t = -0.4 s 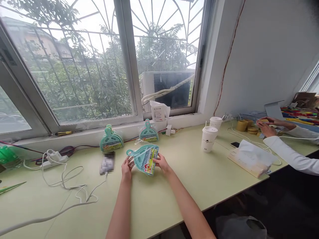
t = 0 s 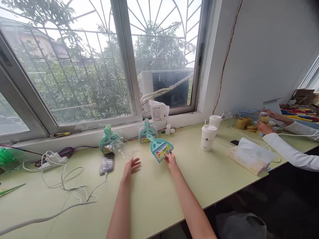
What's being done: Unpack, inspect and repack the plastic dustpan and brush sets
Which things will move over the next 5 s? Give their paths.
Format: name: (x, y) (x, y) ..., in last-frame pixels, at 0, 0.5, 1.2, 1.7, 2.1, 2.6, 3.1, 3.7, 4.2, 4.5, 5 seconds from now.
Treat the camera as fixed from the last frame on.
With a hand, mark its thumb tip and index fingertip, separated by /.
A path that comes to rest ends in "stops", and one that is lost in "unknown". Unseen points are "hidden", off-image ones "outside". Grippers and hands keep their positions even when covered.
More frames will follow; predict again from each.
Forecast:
teal plastic dustpan: (160, 147) (144, 158) (154, 161) (152, 162) (152, 167) (151, 167) (164, 164) (160, 165) (160, 166) (157, 159) (141, 154)
small teal brush with blue bristles: (161, 148) (144, 159) (155, 164) (163, 161) (176, 162) (177, 160) (164, 165) (160, 165) (160, 167) (157, 165) (142, 156)
colorful paper label card: (163, 153) (150, 161) (190, 155) (190, 155) (190, 155) (190, 155) (190, 155) (190, 155) (190, 155) (190, 155) (163, 157)
clear plastic wrapper bag: (119, 149) (124, 157) stops
left hand: (133, 157)/(137, 158) (135, 155)/(140, 155) (148, 158)/(150, 156) (144, 157)/(147, 157) (143, 164)/(144, 163) (140, 163)/(140, 166) (151, 165)/(152, 164) (146, 165)/(150, 166) (146, 164)/(152, 160) (154, 162)/(151, 156) (140, 159)/(136, 155)
right hand: (164, 152)/(166, 150) (151, 159)/(152, 155) (167, 149)/(165, 153) (163, 150)/(160, 154) (173, 156)/(173, 157) (172, 157)/(173, 155) (157, 163)/(157, 162) (153, 165)/(153, 164) (154, 164)/(154, 163) (157, 154)/(157, 154) (163, 157)/(161, 156)

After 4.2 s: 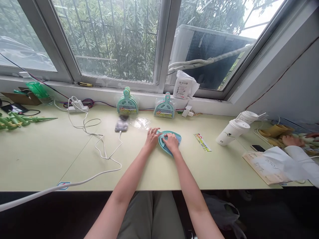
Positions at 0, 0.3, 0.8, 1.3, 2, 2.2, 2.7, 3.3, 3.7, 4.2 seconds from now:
teal plastic dustpan: (170, 141) (169, 134) (154, 125) (157, 128) (158, 125) (162, 126) (171, 125) (172, 126) (167, 133) (163, 131)
small teal brush with blue bristles: (169, 141) (167, 139) (154, 126) (158, 129) (159, 126) (163, 127) (171, 126) (173, 127) (168, 133) (164, 132)
colorful paper label card: (202, 142) (202, 142) (174, 134) (170, 133) (163, 130) (166, 130) (175, 130) (176, 130) (172, 134) (167, 133)
clear plastic wrapper bag: (142, 123) (142, 123) (142, 123) (142, 123) (142, 123) (142, 123) (142, 122) (147, 129) (143, 125) (146, 124)
left hand: (157, 135)/(164, 133) (166, 136)/(163, 129) (152, 128)/(149, 124) (156, 129)/(152, 125) (158, 133)/(156, 126) (161, 134)/(160, 126) (148, 129)/(149, 128) (150, 135)/(154, 137) (149, 133)/(150, 130) (150, 132)/(152, 125)
right hand: (164, 138)/(164, 137) (171, 130)/(170, 129) (174, 134)/(173, 133) unknown

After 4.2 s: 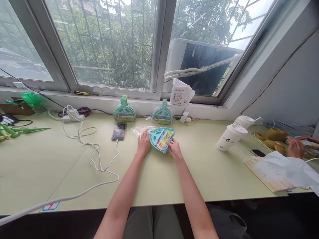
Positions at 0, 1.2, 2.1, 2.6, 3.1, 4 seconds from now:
teal plastic dustpan: (161, 138) (163, 131) (160, 131) (163, 131) (164, 130) (162, 132)
small teal brush with blue bristles: (162, 139) (164, 131) (161, 132) (164, 132) (165, 131) (163, 132)
colorful paper label card: (165, 140) (167, 136) (163, 136) (167, 135) (169, 135) (167, 135)
clear plastic wrapper bag: (144, 132) (157, 126) (154, 127) (159, 125) stops
left hand: (148, 140)/(150, 132) (158, 136)/(161, 134) (157, 139)/(160, 136) (159, 141)/(163, 135) (159, 141)/(165, 136) (162, 140)/(161, 132)

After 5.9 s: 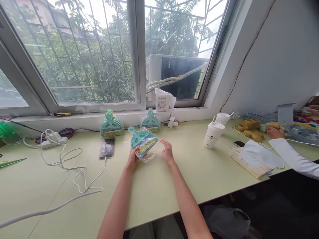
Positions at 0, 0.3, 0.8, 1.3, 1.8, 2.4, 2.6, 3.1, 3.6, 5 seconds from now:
teal plastic dustpan: (143, 141) (145, 142) (149, 145) (152, 140) (154, 139) (147, 139) (145, 139) (146, 139) (152, 138) (149, 142)
small teal brush with blue bristles: (144, 142) (146, 143) (149, 146) (153, 140) (154, 139) (147, 140) (146, 140) (147, 140) (151, 138) (149, 143)
colorful paper label card: (146, 147) (148, 149) (148, 154) (151, 146) (152, 145) (146, 145) (144, 145) (144, 146) (147, 144) (146, 148)
clear plastic wrapper bag: (145, 145) (146, 146) (149, 149) (152, 142) (154, 141) (147, 141) (145, 141) (146, 141) (151, 139) (148, 144)
left hand: (140, 146)/(140, 144) (143, 148)/(142, 146) (144, 148)/(145, 146) (150, 158)/(141, 140) (149, 150)/(148, 144) (136, 144)/(134, 140) (135, 144)/(134, 141) (135, 144)/(135, 141) (142, 141)/(144, 135) (143, 150)/(138, 138)
right hand: (160, 148)/(158, 142) (156, 146)/(154, 147) (155, 149)/(160, 141) (158, 146)/(164, 141) (160, 144)/(166, 141) (155, 145)/(158, 140) (153, 148)/(157, 140) (155, 146)/(160, 138) (149, 151)/(151, 143) (153, 147)/(156, 143)

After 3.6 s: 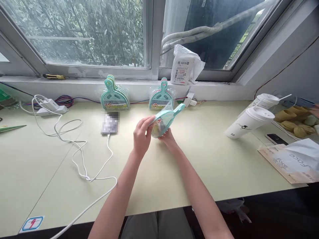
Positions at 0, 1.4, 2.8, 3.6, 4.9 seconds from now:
teal plastic dustpan: (164, 120) (159, 125) (156, 125) (155, 124) (152, 123)
small teal brush with blue bristles: (163, 121) (159, 126) (156, 125) (155, 125) (152, 125)
colorful paper label card: (157, 127) (156, 133) (152, 131) stops
clear plastic wrapper bag: (163, 121) (158, 127) (154, 127) (154, 126) (152, 127)
left hand: (151, 126)/(156, 117) (152, 136)/(146, 119) (150, 136)/(141, 124) (149, 135)/(140, 125) (148, 132)/(137, 128)
right hand: (158, 136)/(162, 125) (164, 132)/(167, 125) (162, 132)/(165, 129) (161, 132)/(165, 129) (156, 136)/(162, 126)

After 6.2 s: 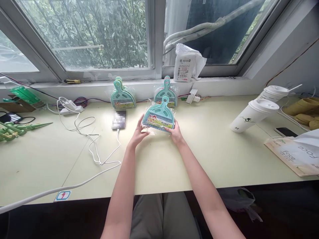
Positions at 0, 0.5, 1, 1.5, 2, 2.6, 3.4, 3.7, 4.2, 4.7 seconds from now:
teal plastic dustpan: (159, 116) (158, 118) (157, 120) (157, 123) (155, 122) (156, 121) (157, 119) (157, 119) (149, 103) (123, 101)
small teal brush with blue bristles: (159, 118) (158, 119) (157, 121) (157, 123) (155, 122) (156, 122) (157, 120) (157, 122) (149, 104) (123, 102)
colorful paper label card: (158, 123) (158, 125) (157, 127) (156, 127) (155, 127) (157, 128) (156, 128) (157, 128) (149, 110) (124, 107)
clear plastic wrapper bag: (159, 119) (158, 121) (157, 122) (156, 124) (155, 123) (156, 123) (156, 122) (157, 122) (149, 105) (123, 103)
left hand: (151, 133)/(147, 118) (149, 127)/(149, 125) (150, 129)/(148, 123) (149, 128)/(148, 127) (147, 127)/(147, 128) (149, 127)/(145, 121) (147, 127)/(146, 123) (146, 128)/(145, 124) (131, 127)/(133, 125) (125, 127)/(128, 124)
right hand: (164, 127)/(171, 117) (164, 128)/(170, 117) (163, 129)/(168, 119) (165, 127)/(167, 119) (165, 128)/(163, 125) (168, 125)/(171, 118) (165, 129)/(165, 125) (167, 128)/(167, 127) (158, 112)/(158, 112) (135, 106)/(134, 105)

